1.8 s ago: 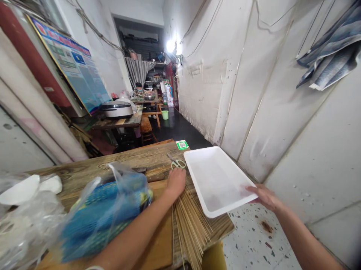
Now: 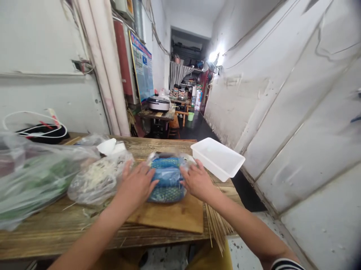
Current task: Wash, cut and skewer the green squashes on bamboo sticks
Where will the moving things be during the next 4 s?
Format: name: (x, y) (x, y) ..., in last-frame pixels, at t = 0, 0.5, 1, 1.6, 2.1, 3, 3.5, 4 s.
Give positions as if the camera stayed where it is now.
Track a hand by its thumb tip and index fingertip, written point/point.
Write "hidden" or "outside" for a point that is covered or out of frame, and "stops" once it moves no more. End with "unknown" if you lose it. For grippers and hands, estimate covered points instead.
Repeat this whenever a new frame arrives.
clear plastic squash bag: (167, 178) (161, 179) (165, 181) (155, 177) stops
pale green squash: (167, 174) (152, 177) (173, 149) (186, 191) (181, 182) (194, 181) (224, 147) (205, 154)
blue foam net sleeve: (167, 174) (151, 177) (173, 153) (185, 190) (182, 202) (187, 192) (149, 209) (98, 231)
left hand: (158, 180)/(159, 173) (139, 187)/(142, 182) (144, 174)/(143, 165) (190, 172)/(188, 167) (177, 165)/(182, 169) (165, 181)/(171, 175) unknown
right hand: (180, 185)/(178, 175) (157, 184)/(158, 178) (169, 152)/(171, 144) (192, 162)/(191, 155) (175, 223)/(170, 219) (198, 171)/(196, 157) (215, 136)/(221, 137) (203, 156)/(204, 155)

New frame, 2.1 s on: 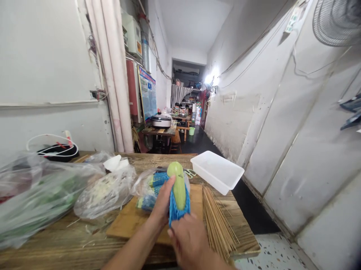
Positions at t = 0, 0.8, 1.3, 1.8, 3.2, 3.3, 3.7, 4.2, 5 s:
clear plastic squash bag: (151, 190) (151, 190) (151, 190) (151, 190) (168, 199) (169, 200) (168, 201) (168, 199) (171, 201)
pale green squash: (178, 189) (185, 187) (220, 158) (204, 166) (213, 173) stops
pale green squash: hidden hidden (164, 177) (164, 177) (161, 180) (162, 180) (162, 178) (161, 180) (174, 154)
blue foam net sleeve: (179, 210) (185, 201) (149, 217) (103, 239) (136, 206) (139, 205) (142, 199) (134, 193) (157, 170)
blue foam net sleeve: hidden hidden (165, 177) (165, 177) (163, 179) (163, 179) (164, 178) (164, 179) (175, 159)
left hand: (175, 174)/(180, 179) (165, 190)/(170, 185) unknown
right hand: (173, 229)/(169, 225) (193, 178)/(191, 166) (212, 149)/(217, 149) (202, 169)/(204, 167) (167, 186)/(165, 177) (167, 185)/(167, 177) (168, 187)/(165, 177) (170, 186)/(163, 175) (179, 145)/(176, 142)

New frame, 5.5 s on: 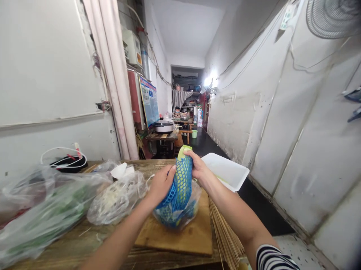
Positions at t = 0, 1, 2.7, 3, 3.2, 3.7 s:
clear plastic squash bag: (178, 208) (178, 208) (173, 201) (175, 202) (177, 199) (175, 204)
pale green squash: (182, 178) (205, 151) (217, 173) stops
blue foam net sleeve: (166, 197) (163, 194) (148, 252) (150, 247) (151, 241) (152, 234)
blue foam net sleeve: (182, 184) (188, 174) (149, 244) (148, 244) (148, 240) (149, 234)
left hand: (176, 166)/(178, 170) (163, 185)/(168, 179) (169, 224)/(171, 212) (170, 219)/(170, 219) (167, 215)/(164, 215) (163, 214)/(167, 200)

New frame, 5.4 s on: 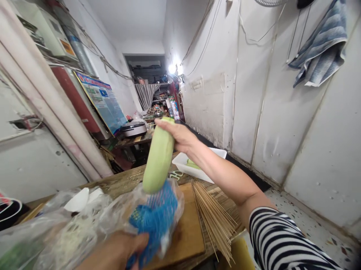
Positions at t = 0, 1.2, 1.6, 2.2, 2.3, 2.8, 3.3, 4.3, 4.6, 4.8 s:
clear plastic squash bag: (155, 214) (155, 214) (155, 214) (156, 209) (153, 214) (148, 202) (117, 247) stops
pale green squash: (159, 156) (196, 161) (200, 163) stops
pale green squash: (160, 225) (160, 225) (160, 225) (135, 221) (134, 222) (144, 149) (102, 188) (141, 195) (144, 194) (151, 200)
blue foam net sleeve: (141, 229) hidden outside (119, 259) (117, 265) (115, 243) (98, 216) (135, 215) (137, 215) (128, 235)
blue foam net sleeve: (141, 229) hidden outside (119, 259) (117, 265) (115, 243) (98, 216) (135, 215) (137, 215) (128, 235)
blue foam net sleeve: (158, 210) hidden outside (119, 259) (117, 265) (115, 243) (98, 216) (135, 215) (137, 215) (128, 235)
blue foam net sleeve: (160, 225) (160, 225) (160, 225) (136, 221) (136, 222) (142, 152) (103, 193) (142, 197) (145, 196) (151, 207)
right hand: (154, 118)/(156, 124) (184, 151)/(187, 151) (130, 204)/(136, 207) (144, 230)/(136, 224) (148, 227)/(137, 218) (144, 148)/(152, 143) (102, 179)/(115, 165) (138, 176)/(140, 179) (139, 178)/(143, 179) (147, 181)/(151, 178)

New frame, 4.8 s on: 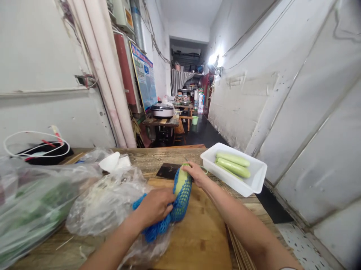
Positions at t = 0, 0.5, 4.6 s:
pale green squash: (181, 192) (179, 188) (244, 160)
blue foam net sleeve: (153, 221) (135, 218) (261, 225)
blue foam net sleeve: (153, 221) hidden (261, 225)
blue foam net sleeve: (153, 221) hidden (261, 225)
blue foam net sleeve: (180, 200) (176, 201) (261, 225)
left hand: (169, 203)/(170, 207) (164, 226)/(167, 230) (226, 234)/(221, 221)
right hand: (179, 168)/(182, 166) (177, 168)/(183, 158) (265, 208)/(263, 210)

